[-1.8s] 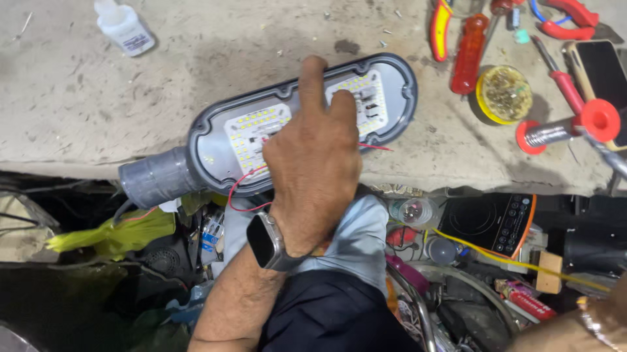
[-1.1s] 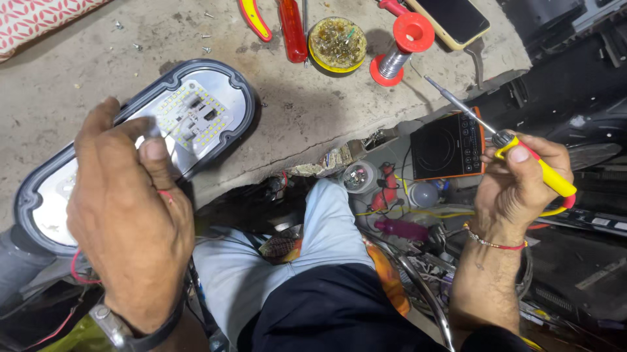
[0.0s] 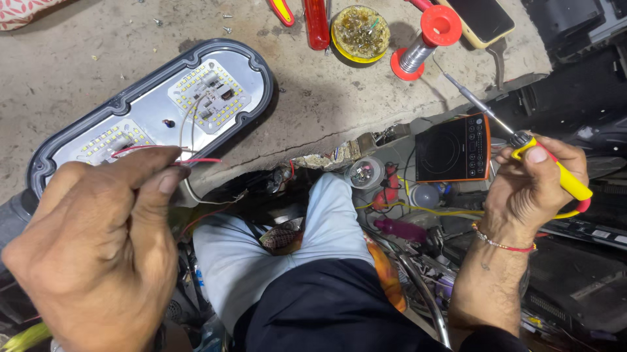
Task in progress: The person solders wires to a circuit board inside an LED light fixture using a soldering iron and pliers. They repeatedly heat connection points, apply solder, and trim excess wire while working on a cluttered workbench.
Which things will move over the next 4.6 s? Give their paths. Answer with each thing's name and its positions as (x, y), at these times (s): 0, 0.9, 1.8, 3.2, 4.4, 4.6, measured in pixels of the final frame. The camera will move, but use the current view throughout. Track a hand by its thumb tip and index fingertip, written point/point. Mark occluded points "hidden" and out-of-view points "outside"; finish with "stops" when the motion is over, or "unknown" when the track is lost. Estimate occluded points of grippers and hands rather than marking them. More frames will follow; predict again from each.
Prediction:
yellow and red soldering iron: (529, 150) hidden (476, 125) (355, 161) hidden hidden
red and white wire pair: (191, 176) (231, 202) (209, 211) (211, 204) (244, 189) (217, 209)
left hand: (165, 180)/(155, 163) (201, 112)/(190, 113) (204, 109)/(191, 107) (207, 104)/(188, 101) (256, 52)/(258, 38) (210, 91)/(192, 85)
right hand: (539, 148)/(544, 148) (536, 166)/(538, 162) (517, 168)/(521, 163) (344, 167)/(367, 156) unknown

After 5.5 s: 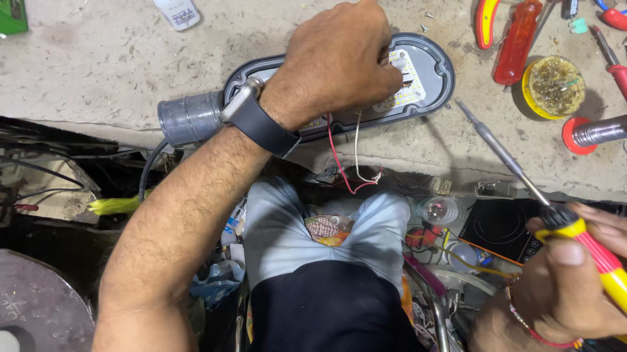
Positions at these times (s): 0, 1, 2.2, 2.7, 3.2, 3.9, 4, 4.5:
yellow and red soldering iron: (573, 235) (521, 173) (498, 165) (494, 166) (519, 172) outside outside (602, 232)
red and white wire pair: (346, 156) (347, 150) (347, 149) (342, 146) (341, 144) (310, 151) (290, 144) (322, 162)
left hand: (385, 75)/(364, 68) (388, 70)/(378, 46) (387, 70)/(379, 40) (374, 63)/(372, 51) (379, 63)/(375, 34) (368, 60)/(355, 52) (352, 62)/(337, 54) (339, 80)/(342, 57)
right hand: (568, 248)/(590, 230) (507, 181)/(540, 182) (478, 161)/(511, 159) (475, 168)/(502, 158) (500, 175)/(535, 170) outside outside (623, 232)/(613, 230)

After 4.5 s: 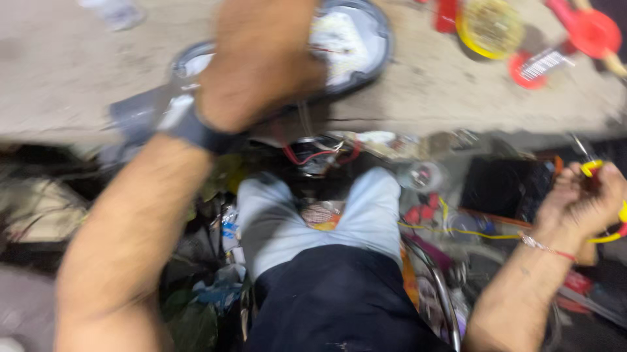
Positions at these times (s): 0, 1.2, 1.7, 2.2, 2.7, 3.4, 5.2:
grey LED street light fixture: (265, 66) (231, 93) (234, 98) (232, 96) (235, 89) (240, 106) (240, 106)
yellow and red soldering iron: (594, 170) (567, 152) stops
red and yellow wire cutter pliers: outside outside outside outside (411, 25) (246, 177) (345, 237)
red and white wire pair: (299, 142) (258, 97) (255, 100) (251, 102) (251, 102) (265, 116) hidden
left hand: (298, 54)/(296, 30) (227, 123)/(224, 119) (217, 118)/(219, 106) (210, 138)/(215, 126) (214, 133)/(208, 125) (235, 144)/(222, 137) (60, 82)/(4, 43)
right hand: (615, 167)/(605, 167) (320, 117)/(291, 9) (324, 119)/(295, 13) outside (413, 116)/(425, 44) (284, 204)/(258, 157) (367, 273)/(324, 185)

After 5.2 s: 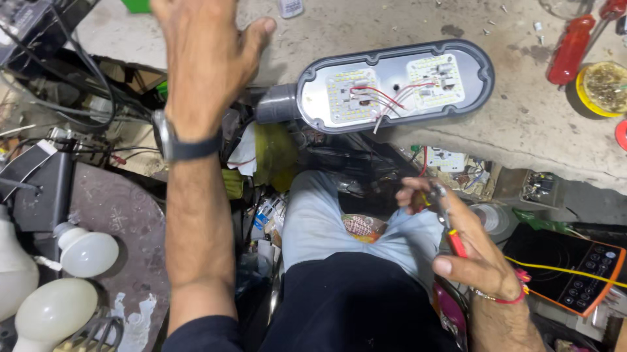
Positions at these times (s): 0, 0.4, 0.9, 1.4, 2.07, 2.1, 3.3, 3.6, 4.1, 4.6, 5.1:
red and yellow wire cutter pliers: (443, 217) (541, 206) (473, 157) (473, 139) (493, 116) (497, 113) (441, 181) (442, 159) (445, 156) (476, 145) (555, 171)
left hand: (257, 28)/outside (363, 100)/(406, 93) (468, 89)/(472, 76) (467, 91)/(473, 79) (481, 68)/(478, 67) (482, 67)/(477, 67) (411, 113)/(419, 99) (435, 116)/(440, 104) (431, 117)/(441, 101) (458, 122)/(464, 102) (423, 123)/(450, 87)
right hand: (438, 265)/(411, 181) (498, 242)/(518, 165) (431, 181)/(480, 123) (436, 164)/(478, 113) (460, 153)/(467, 121) (466, 151)/(468, 121) (408, 204)/(444, 151) (409, 185)/(455, 137) (416, 176)/(449, 141) (442, 174)/(448, 147) (555, 191)/(544, 157)

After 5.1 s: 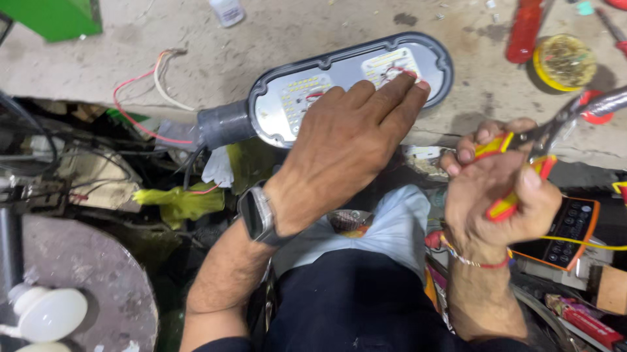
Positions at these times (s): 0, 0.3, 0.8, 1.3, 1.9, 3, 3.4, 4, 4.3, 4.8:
red and yellow wire cutter pliers: (524, 161) (474, 195) (386, 174) (379, 143) (376, 135) (417, 190) (380, 157) (376, 151) (378, 148) (553, 147)
left hand: (386, 129)/(408, 89) (318, 97)/(341, 80) (349, 97)/(347, 87) (352, 85)/(350, 77) (345, 84)/(349, 78) (343, 116)/(356, 91) (352, 104)/(354, 94) (353, 107)/(353, 95) (351, 107)/(352, 97) (342, 96)/(335, 86)
right hand: (527, 180)/(512, 144) (439, 227)/(454, 170) (360, 201)/(395, 142) (353, 167)/(397, 112) (353, 158)/(388, 110) (390, 212)/(414, 163) (352, 181)/(392, 137) (351, 172)/(382, 133) (356, 171)/(381, 138) (512, 149)/(549, 114)

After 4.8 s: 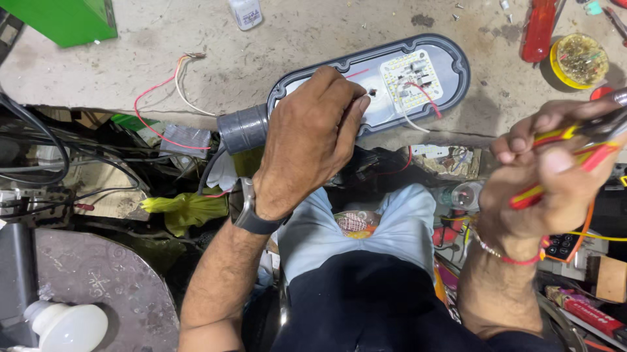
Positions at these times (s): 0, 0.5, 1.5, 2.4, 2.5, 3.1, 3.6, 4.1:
red and yellow wire cutter pliers: (573, 147) (400, 179) (400, 124) (411, 127) (413, 127) (415, 145) (405, 133) (403, 130)
left hand: (366, 102)/(358, 91) (357, 103)/(358, 78) (354, 111)/(352, 55) (382, 87)/(377, 76) (380, 90)/(381, 70) (362, 95)/(369, 74) (355, 96)/(365, 75) (356, 102)/(368, 73)
right hand: (535, 150)/(566, 115) (382, 203)/(413, 143) (397, 148)/(415, 101) (402, 152)/(423, 105) (403, 152)/(425, 105) (408, 171)/(435, 113) (402, 160)/(420, 103) (403, 155)/(417, 105)

